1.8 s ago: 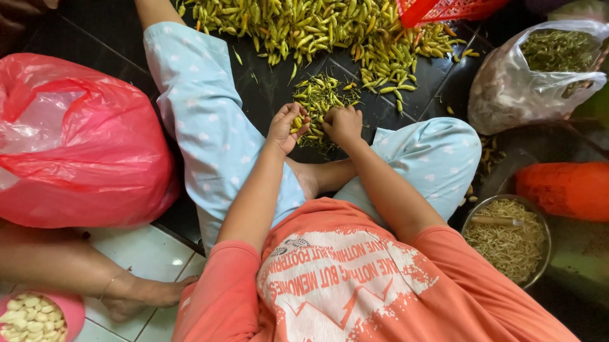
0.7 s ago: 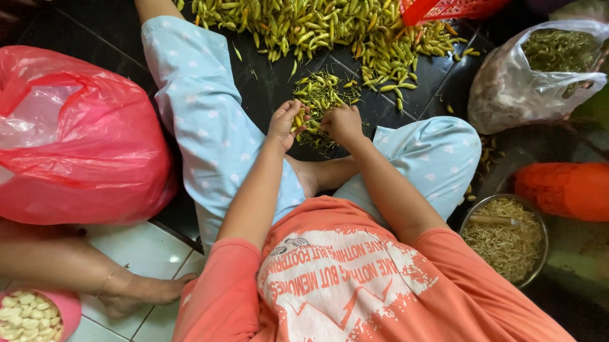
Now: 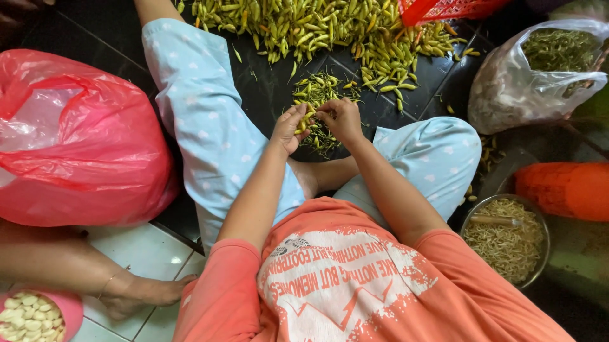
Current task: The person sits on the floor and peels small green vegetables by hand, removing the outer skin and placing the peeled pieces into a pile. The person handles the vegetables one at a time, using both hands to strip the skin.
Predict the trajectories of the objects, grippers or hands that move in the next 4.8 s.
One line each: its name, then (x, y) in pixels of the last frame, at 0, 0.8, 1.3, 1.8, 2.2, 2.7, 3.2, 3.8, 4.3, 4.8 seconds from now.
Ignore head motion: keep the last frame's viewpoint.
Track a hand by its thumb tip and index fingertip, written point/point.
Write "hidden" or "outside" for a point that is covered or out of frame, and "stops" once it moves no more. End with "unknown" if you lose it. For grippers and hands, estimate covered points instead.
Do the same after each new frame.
handful of green chilies: (304, 123) (304, 130) (305, 129) (303, 125) (304, 126) (291, 114) (301, 126) (318, 126) (334, 118) hidden
left hand: (307, 105)/(309, 106) (313, 109)/(310, 113) (316, 111)/(312, 114) (310, 107)/(307, 111) (308, 104)/(307, 111) (289, 95)/(293, 98) (313, 110)/(311, 109) (328, 121)/(331, 115) (304, 113)/(311, 103) (246, 94)/(251, 89)
right hand: (315, 110)/(318, 108) (314, 110)/(317, 112) (314, 111)/(313, 113) (314, 108)/(312, 100) (317, 103)/(320, 108) (313, 121)/(315, 119) (317, 102)/(314, 109) (317, 103)/(309, 102) (346, 94)/(337, 90) outside

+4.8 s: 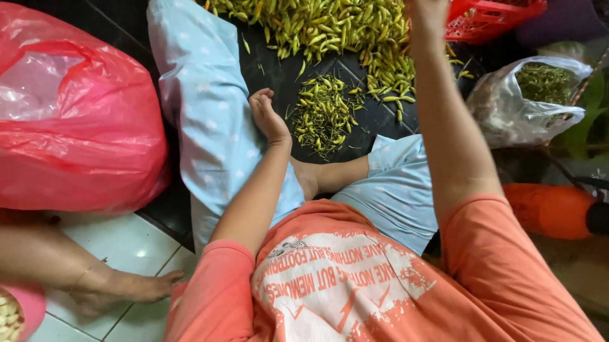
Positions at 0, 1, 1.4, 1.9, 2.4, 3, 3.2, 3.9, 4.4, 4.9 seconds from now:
handful of green chilies: hidden hidden hidden (298, 108) (294, 116) (295, 124) (303, 124) (311, 125) stops
left hand: (261, 95)/(267, 91) (330, 120)/(332, 120) (328, 120)/(330, 121) (295, 104)/(294, 107) (289, 104)/(295, 109) (297, 108)/(297, 108) (311, 114)/(308, 110) (324, 123)/(321, 119) (326, 135)/(326, 130) (313, 114)/(316, 114)
right hand: (370, 2)/outside (333, 119)/(333, 117) (328, 108)/(327, 112) (309, 109)/(312, 109) (320, 135)/(318, 133) (332, 111)/(333, 106) (338, 118)/(335, 110) (327, 118)/(328, 114) (328, 129)/(329, 130) (335, 121)/(336, 119)

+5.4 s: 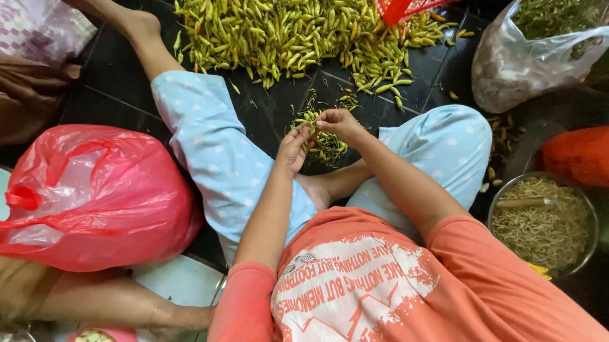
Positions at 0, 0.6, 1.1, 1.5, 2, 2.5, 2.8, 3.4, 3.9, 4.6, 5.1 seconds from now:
handful of green chilies: (306, 136) (306, 135) (298, 134) (300, 135) (298, 135) (289, 133) (288, 138) (290, 133) (289, 139) (291, 131) (285, 135)
left hand: (309, 126)/(308, 123) (307, 127)/(307, 124) (310, 130)/(305, 125) (313, 133)/(306, 127) (310, 132)/(310, 129) (297, 127)/(300, 122) (287, 122)/(290, 124) (303, 125)/(301, 123) (288, 124)/(287, 129) (304, 121)/(301, 121) (285, 123)/(281, 122)
right hand: (313, 124)/(312, 122) (313, 123)/(314, 124) (311, 126)/(313, 127) (319, 118)/(318, 112) (310, 127)/(312, 125) (315, 119)/(313, 119) (311, 126)/(314, 123) (313, 108)/(314, 116) (316, 131)/(317, 125) (302, 119)/(303, 115) (308, 133)/(309, 128)

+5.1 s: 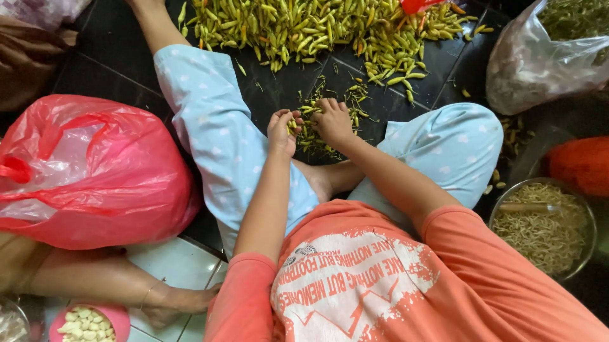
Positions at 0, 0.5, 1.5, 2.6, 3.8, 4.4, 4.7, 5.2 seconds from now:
handful of green chilies: (291, 125) (298, 121) (300, 125) (294, 119) (300, 114) (301, 119) (301, 121) (305, 122)
left hand: (291, 112)/(288, 111) (304, 109)/(302, 109) (305, 109)/(301, 111) (307, 108)/(305, 106) (309, 102)/(310, 103) (314, 111)/(316, 108) (315, 111)/(312, 110) (322, 118)/(319, 115)
right hand: (314, 125)/(316, 119) (311, 110)/(311, 112) (310, 112)/(311, 112) (312, 109)/(313, 109) (305, 101)/(306, 96) (327, 103)/(327, 102) (314, 114)/(317, 103) (319, 112)/(320, 112)

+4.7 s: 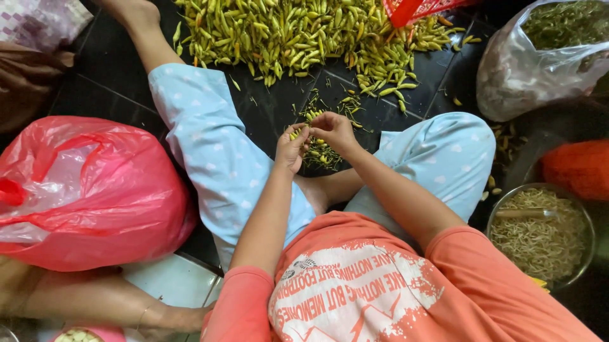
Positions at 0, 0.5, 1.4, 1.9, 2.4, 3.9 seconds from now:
left hand: (308, 126)/(306, 125) (315, 133)/(312, 130) (303, 122)/(301, 123) (305, 124)/(300, 125) (291, 118)/(296, 120) (305, 126)/(303, 123)
right hand: (307, 130)/(310, 119) (312, 128)/(314, 127) (314, 118)/(309, 115) (308, 124)/(305, 126) (356, 121)/(358, 114) (331, 115)/(330, 114)

